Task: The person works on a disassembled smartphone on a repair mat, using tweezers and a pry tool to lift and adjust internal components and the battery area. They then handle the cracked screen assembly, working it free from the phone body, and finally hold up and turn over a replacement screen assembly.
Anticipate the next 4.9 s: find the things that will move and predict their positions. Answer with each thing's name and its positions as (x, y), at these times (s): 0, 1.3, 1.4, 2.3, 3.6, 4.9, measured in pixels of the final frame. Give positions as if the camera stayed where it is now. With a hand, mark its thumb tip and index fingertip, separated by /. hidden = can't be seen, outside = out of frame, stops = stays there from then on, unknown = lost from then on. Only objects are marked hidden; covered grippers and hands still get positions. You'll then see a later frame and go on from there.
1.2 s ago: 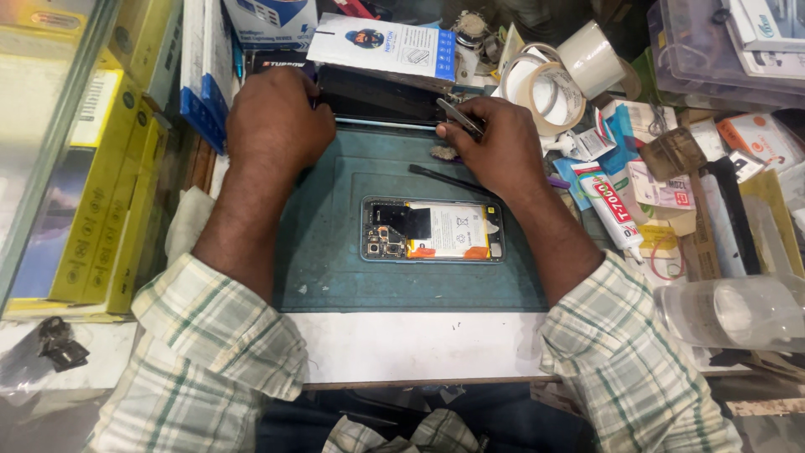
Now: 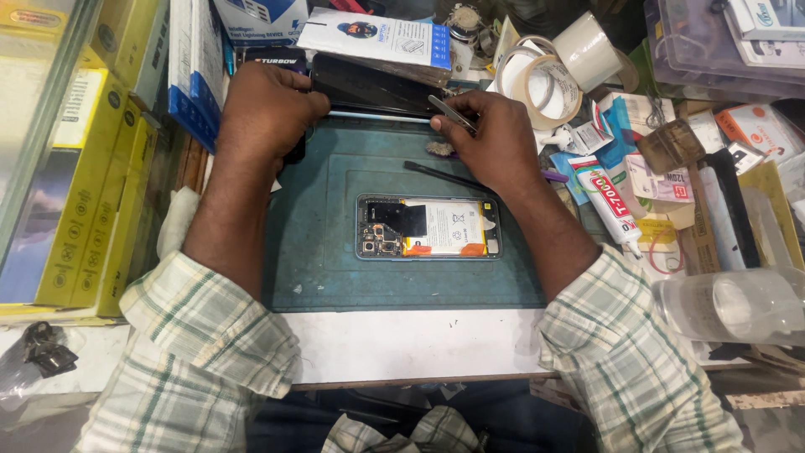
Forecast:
dark smartphone with blue back: (376, 91) (378, 85) (377, 84) (380, 85) (388, 73) (394, 51)
metal tweezers: (453, 113) (455, 104) (456, 101) (464, 95) (472, 92) hidden
left hand: (346, 89)/(330, 76) (355, 92)/(317, 61) (356, 88)/(316, 60) (335, 43)/(340, 72) (344, 39)/(356, 49) (324, 14)/outside
right hand: (422, 115)/(439, 98) (418, 111)/(444, 100) (416, 109)/(444, 96) (420, 106)/(445, 91) (441, 88)/(448, 72) (476, 79)/(487, 61)

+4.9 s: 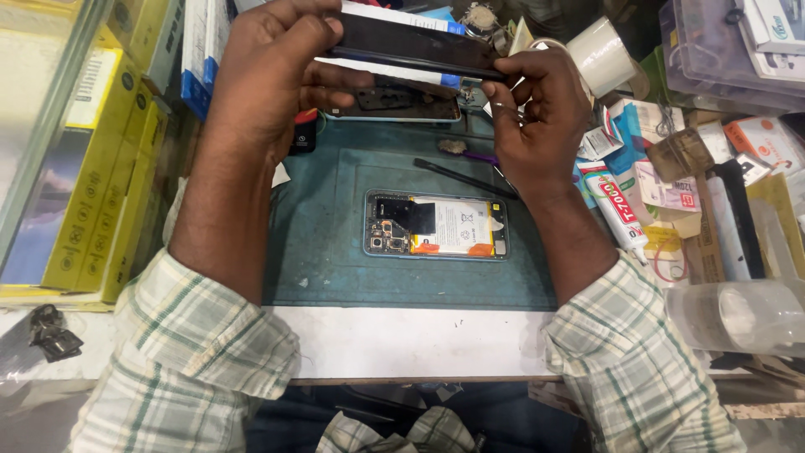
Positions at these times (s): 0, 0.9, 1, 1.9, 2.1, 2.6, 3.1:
dark smartphone with blue back: (413, 47) (413, 42) (417, 41) (418, 58) (439, 55) (433, 58) (421, 76)
left hand: (347, 5)/outside outside outside outside outside/(390, 29) (393, 6)/(380, 18) (413, 55)/(398, 4)
right hand: (491, 79)/(504, 61) (481, 91)/(506, 54) (479, 91)/(513, 45) (481, 87)/(488, 52) (493, 63)/(514, 104) (482, 68)/(490, 50) (479, 74)/(504, 26)

